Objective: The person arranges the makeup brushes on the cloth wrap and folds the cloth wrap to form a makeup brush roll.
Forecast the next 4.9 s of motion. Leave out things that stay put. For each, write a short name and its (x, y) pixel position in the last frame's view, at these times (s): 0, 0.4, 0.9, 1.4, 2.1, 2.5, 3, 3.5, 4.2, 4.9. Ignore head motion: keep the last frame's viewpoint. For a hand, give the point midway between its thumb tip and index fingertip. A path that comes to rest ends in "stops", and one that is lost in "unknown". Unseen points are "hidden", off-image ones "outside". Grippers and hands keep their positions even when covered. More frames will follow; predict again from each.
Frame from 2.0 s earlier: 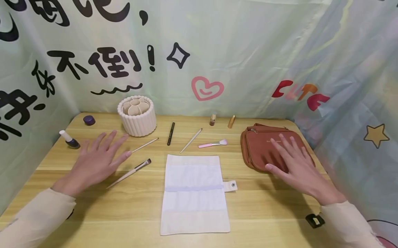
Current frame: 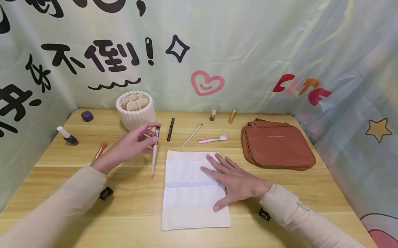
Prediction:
white brush with wide angled dark bristles: (155, 151) (169, 148) (170, 161) (172, 180) (171, 188) stops
left hand: (161, 132) (170, 131) (175, 145) (177, 162) (178, 176) (183, 153) (201, 126) (203, 128) (202, 123) (197, 123)

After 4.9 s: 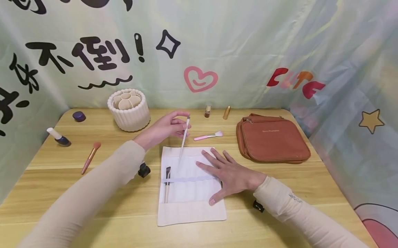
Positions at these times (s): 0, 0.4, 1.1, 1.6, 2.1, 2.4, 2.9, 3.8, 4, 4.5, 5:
slim white brush with small gray tip: (184, 139) (177, 151) (181, 177) (182, 186) stops
pink brush with pale pink head: (208, 136) (208, 136) (208, 136) (208, 136) (208, 136) (208, 136) (210, 136) (195, 140) (194, 148) (192, 162) (192, 181)
left hand: (191, 120) (182, 131) (187, 161) (187, 172) (204, 141) (216, 132) (218, 137) (199, 135) (200, 139) (197, 152) (197, 172)

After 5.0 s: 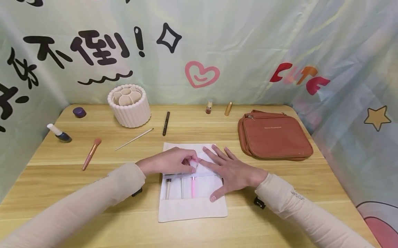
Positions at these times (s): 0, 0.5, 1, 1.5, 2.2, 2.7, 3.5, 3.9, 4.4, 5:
pink brush with pale pink head: (193, 178) (193, 183) (193, 187) stops
black makeup brush: (166, 123) (166, 123) (166, 123) (166, 123) (169, 126) (183, 124) (201, 153) (202, 170) (202, 178) (202, 184)
left hand: (198, 169) (195, 169) (196, 174) (186, 138) (177, 119) (193, 115) (209, 140) (207, 154) (207, 162) (209, 169)

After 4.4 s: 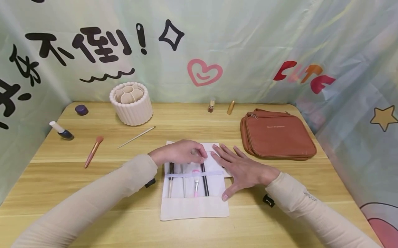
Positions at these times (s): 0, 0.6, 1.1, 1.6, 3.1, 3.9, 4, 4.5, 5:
white cloth brush wrap: (195, 180) (195, 180) (195, 180) (195, 180) (186, 178) (184, 173) stops
black makeup brush: (205, 178) (206, 184) (196, 178) stops
thin white brush with tiny dark tip: (137, 137) (137, 137) (137, 137) (138, 136) (182, 133) (200, 153) (201, 162) (204, 173) (203, 175)
left hand: (209, 161) (211, 168) (188, 152) (144, 136) (189, 129) (204, 140) (205, 145) (207, 158) (205, 159)

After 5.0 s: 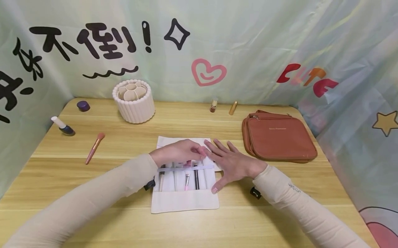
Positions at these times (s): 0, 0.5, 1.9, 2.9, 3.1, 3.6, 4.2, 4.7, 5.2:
rose-gold blush brush: (95, 148) hidden (153, 141) (209, 146) (210, 152) (213, 170) (213, 174) stops
left hand: (207, 159) (142, 134) (159, 130) (211, 134) (211, 139) (213, 160) (213, 164) (211, 165) (209, 175)

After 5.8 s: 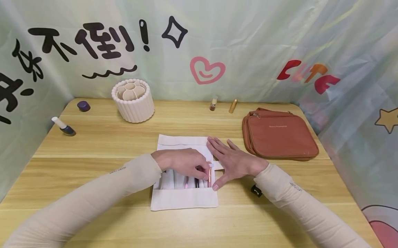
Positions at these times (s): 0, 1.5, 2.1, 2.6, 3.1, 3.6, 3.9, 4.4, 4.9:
white cloth brush wrap: (185, 171) (184, 172) (185, 178) (179, 177) (178, 177) (178, 170) (179, 167) (181, 166) (186, 162)
rose-gold blush brush: (210, 176) (191, 173) stops
left hand: (208, 181) (177, 146) (168, 151) (159, 161) (168, 152) (162, 160) (161, 159) (161, 163) (164, 157)

